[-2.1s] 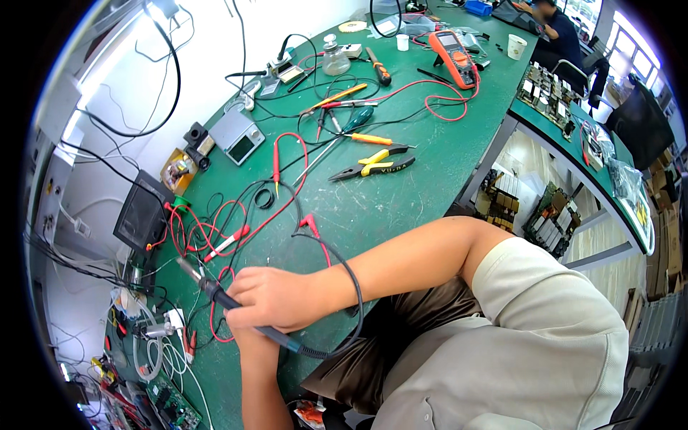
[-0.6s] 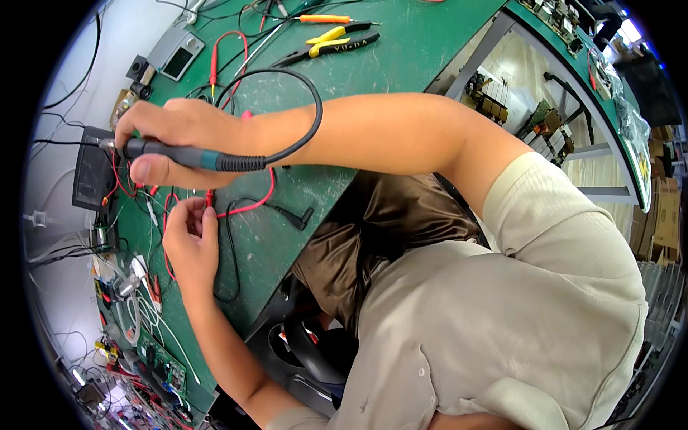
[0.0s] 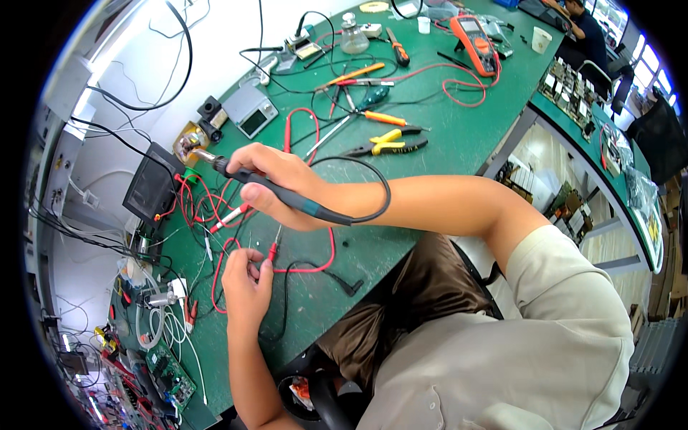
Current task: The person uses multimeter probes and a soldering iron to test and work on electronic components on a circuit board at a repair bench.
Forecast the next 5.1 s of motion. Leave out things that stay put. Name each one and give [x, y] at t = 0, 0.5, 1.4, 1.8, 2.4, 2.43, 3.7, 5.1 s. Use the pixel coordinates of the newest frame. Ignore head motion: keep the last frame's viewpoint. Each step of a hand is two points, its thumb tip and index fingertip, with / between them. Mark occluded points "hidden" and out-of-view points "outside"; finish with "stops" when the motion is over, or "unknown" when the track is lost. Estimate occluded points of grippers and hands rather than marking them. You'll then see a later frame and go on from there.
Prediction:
black soldering iron: [271, 189] [309, 171] [306, 187] [310, 182] [336, 152] [336, 151] [337, 143] [324, 162]
thin silver solder wire: [256, 261] [251, 252] [252, 258] [251, 255] [263, 233] [264, 232] [255, 234] [229, 243]
left hand: [265, 264]/[257, 261] [264, 265]/[257, 267] [251, 266]/[246, 264] [255, 263]/[252, 264] [263, 245]/[263, 241] [263, 245]/[264, 241] [261, 243]/[258, 230] [233, 250]/[241, 247]
right hand: [244, 196]/[237, 169] [289, 183]/[286, 162] [295, 196]/[285, 176] [293, 188]/[283, 169] [320, 160]/[312, 144] [321, 159]/[312, 143] [322, 149]/[314, 135] [311, 173]/[305, 155]

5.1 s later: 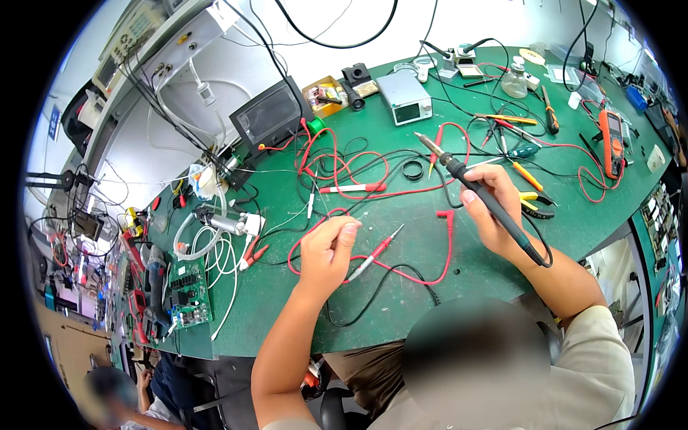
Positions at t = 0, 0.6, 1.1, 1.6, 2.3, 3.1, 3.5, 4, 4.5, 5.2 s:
black soldering iron: [480, 193] [479, 196] [479, 194] [478, 194] [484, 187] [479, 227] [471, 228] [469, 228] stops
thin silver solder wire: [346, 215] [347, 212] [363, 226] [389, 238] [320, 222] [364, 250] stops
left hand: [348, 224]/[354, 224] [340, 220]/[343, 221] [352, 235]/[353, 233] [379, 249]/[383, 248] [315, 227]/[312, 233] [363, 252]/[357, 255] stops
right hand: [465, 196]/[467, 178] [463, 198]/[465, 180] [464, 197]/[467, 179] [464, 198]/[467, 179] [468, 189]/[468, 167] [449, 229]/[458, 223] [440, 229]/[447, 224] [436, 229]/[444, 225] [435, 230]/[443, 226] [435, 235]/[444, 232]

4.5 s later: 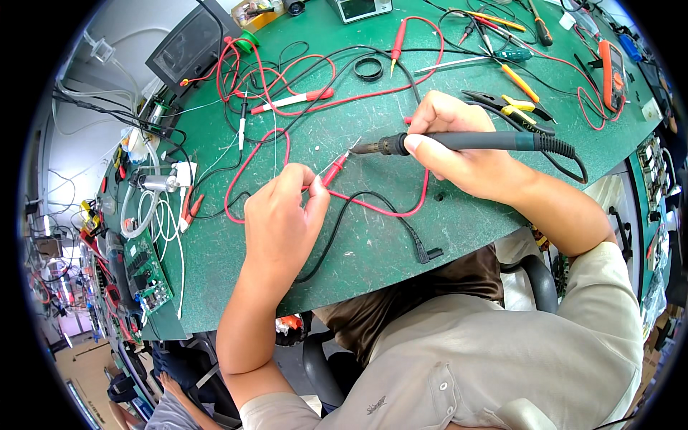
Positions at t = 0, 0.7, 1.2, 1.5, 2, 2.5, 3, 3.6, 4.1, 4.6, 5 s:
black soldering iron: [454, 141] [454, 146] [452, 149] [451, 151] [457, 152] [452, 164] [453, 172] [455, 170] [450, 176] [465, 150] [464, 148]
thin silver solder wire: [319, 175] [318, 175] [321, 175] [322, 173] [320, 173] [322, 174] [323, 176] [324, 174] [323, 175] [296, 146] [317, 152]
left hand: [317, 180]/[308, 183] [315, 181]/[306, 184] [319, 182]/[310, 185] [320, 180]/[313, 183] [317, 178]/[309, 181] [319, 181]/[310, 184] [319, 182]/[312, 184] [321, 181]/[312, 184] [318, 184]/[310, 183] [299, 169]/[300, 164] [329, 186]/[327, 161]
right hand: [408, 143]/[418, 137] [409, 150]/[421, 145] [407, 152]/[417, 146] [406, 153]/[416, 145] [414, 157]/[424, 145] [411, 166]/[419, 156] [413, 174]/[420, 160] [414, 172]/[421, 158] [412, 176]/[417, 164] [422, 146]/[430, 133] [423, 147]/[429, 131]

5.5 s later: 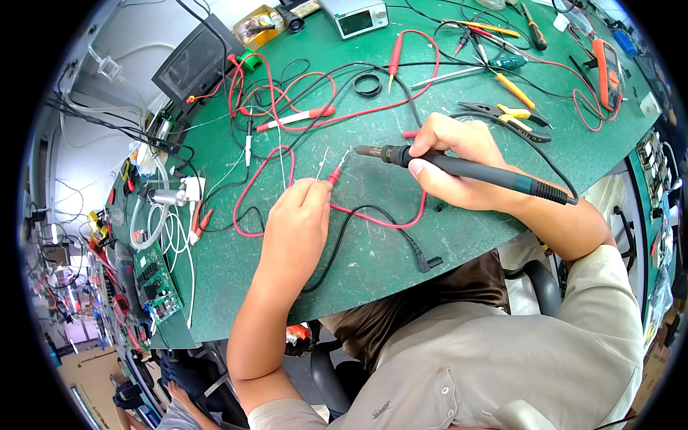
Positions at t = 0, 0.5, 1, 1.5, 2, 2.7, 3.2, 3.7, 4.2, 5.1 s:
black soldering iron: [456, 167] [446, 167] [440, 171] [454, 150] [449, 120] [455, 113] [467, 124] [443, 168] [435, 176] [436, 179]
thin silver solder wire: [318, 175] [312, 175] [314, 166] [339, 159] [351, 137] [355, 133] [334, 150] [311, 169] stops
left hand: [327, 197]/[326, 187] [323, 197]/[320, 186] [326, 189]/[323, 181] [335, 188]/[331, 183] [342, 168]/[342, 166] [349, 159]/[346, 161] [346, 174]/[344, 168] [326, 196]/[321, 189] stops
right hand: [416, 169]/[422, 156] [404, 168]/[410, 155] [401, 173]/[404, 158] [430, 150]/[433, 141] [437, 116]/[437, 110] [443, 109]/[442, 104] [450, 122]/[449, 118] [405, 171]/[409, 154] [399, 177]/[400, 163] [399, 182]/[401, 167]

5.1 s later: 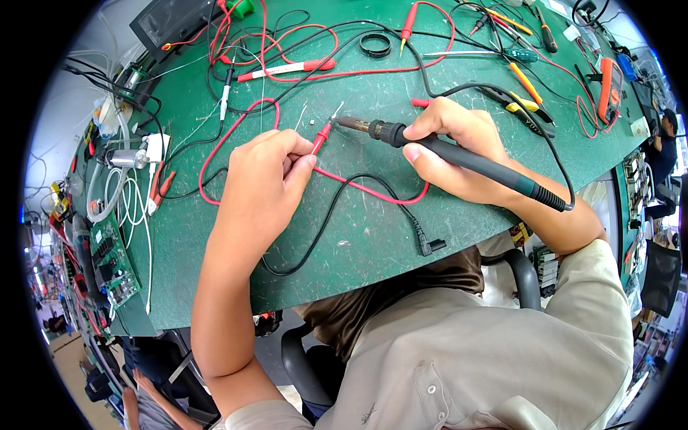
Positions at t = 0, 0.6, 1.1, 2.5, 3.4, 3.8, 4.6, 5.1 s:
black soldering iron: [451, 154] [451, 155] [447, 156] [463, 133] [459, 144] [451, 150] [447, 153] [447, 154]
right hand: [409, 152]/[414, 135] [408, 155]/[412, 138] [406, 155]/[411, 139] [422, 133]/[430, 113] [415, 139]/[422, 122] [408, 147]/[414, 130] stops

